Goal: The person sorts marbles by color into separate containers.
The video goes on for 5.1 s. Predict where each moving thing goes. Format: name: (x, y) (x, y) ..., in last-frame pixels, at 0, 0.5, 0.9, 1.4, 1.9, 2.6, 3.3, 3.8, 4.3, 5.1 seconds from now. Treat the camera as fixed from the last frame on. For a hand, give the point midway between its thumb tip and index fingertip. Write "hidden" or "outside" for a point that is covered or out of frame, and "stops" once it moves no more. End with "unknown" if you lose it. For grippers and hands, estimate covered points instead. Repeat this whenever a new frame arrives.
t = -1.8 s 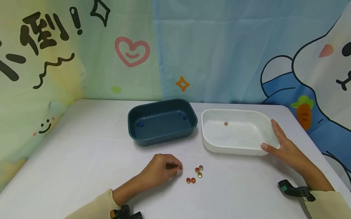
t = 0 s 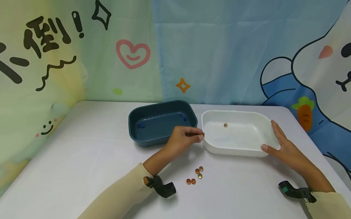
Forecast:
amber glass marble: (203, 134) (207, 127) (210, 123) (211, 120) (255, 130) stops
left hand: (208, 135) (211, 128) (214, 123) (215, 120) (214, 118) (208, 130) (205, 149) (199, 160) (188, 164) (194, 177)

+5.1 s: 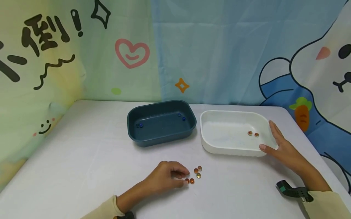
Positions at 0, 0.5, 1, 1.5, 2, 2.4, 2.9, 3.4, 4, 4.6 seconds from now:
amber glass marble: (188, 181) (188, 181) (187, 177) (187, 174) (186, 173) (187, 168) (199, 156) (213, 144) (212, 135) (212, 127)
left hand: (192, 177) (193, 179) (192, 177) (192, 174) (191, 172) (191, 167) (202, 155) (215, 144) (215, 135) (215, 127)

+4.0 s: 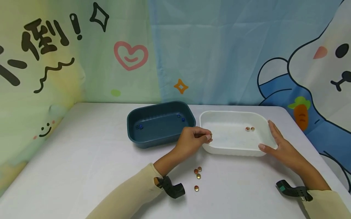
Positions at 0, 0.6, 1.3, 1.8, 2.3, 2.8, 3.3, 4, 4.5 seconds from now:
amber glass marble: (211, 136) (210, 128) (210, 123) (248, 139) stops
left hand: (214, 135) (214, 128) (214, 122) (214, 122) (213, 125) (212, 139) (212, 159) (202, 175) (204, 183)

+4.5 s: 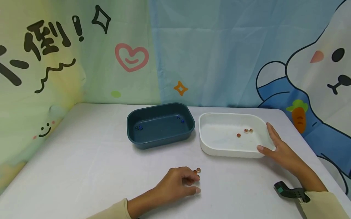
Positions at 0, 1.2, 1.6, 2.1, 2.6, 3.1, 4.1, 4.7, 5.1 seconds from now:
amber glass marble: hidden (199, 189) (196, 184) (201, 165) (205, 149) (212, 138) (212, 125) (246, 131) (246, 131)
left hand: (203, 183) (204, 188) (201, 183) (204, 164) (209, 148) (214, 139) (215, 125) stops

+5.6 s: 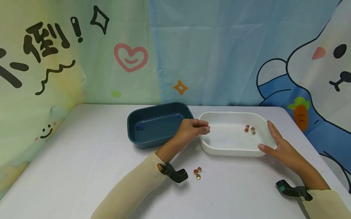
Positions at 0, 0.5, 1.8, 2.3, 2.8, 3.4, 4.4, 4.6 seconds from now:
amber glass marble: (196, 172) (196, 172) (195, 171) (195, 169) (196, 167) (195, 162) (202, 152) (204, 151)
left hand: (212, 127) (207, 134) (200, 168) (199, 167) (199, 166) (198, 160) (205, 152) (208, 151)

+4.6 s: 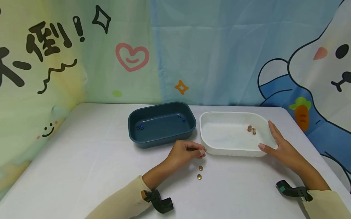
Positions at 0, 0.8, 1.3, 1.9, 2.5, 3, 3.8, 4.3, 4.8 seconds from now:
amber glass marble: (205, 150) (212, 140) (210, 127) (208, 121) (210, 118) (246, 127) stops
left hand: (208, 150) (215, 140) (212, 128) (211, 121) (214, 118) (216, 118) (214, 122) (210, 129) (207, 135)

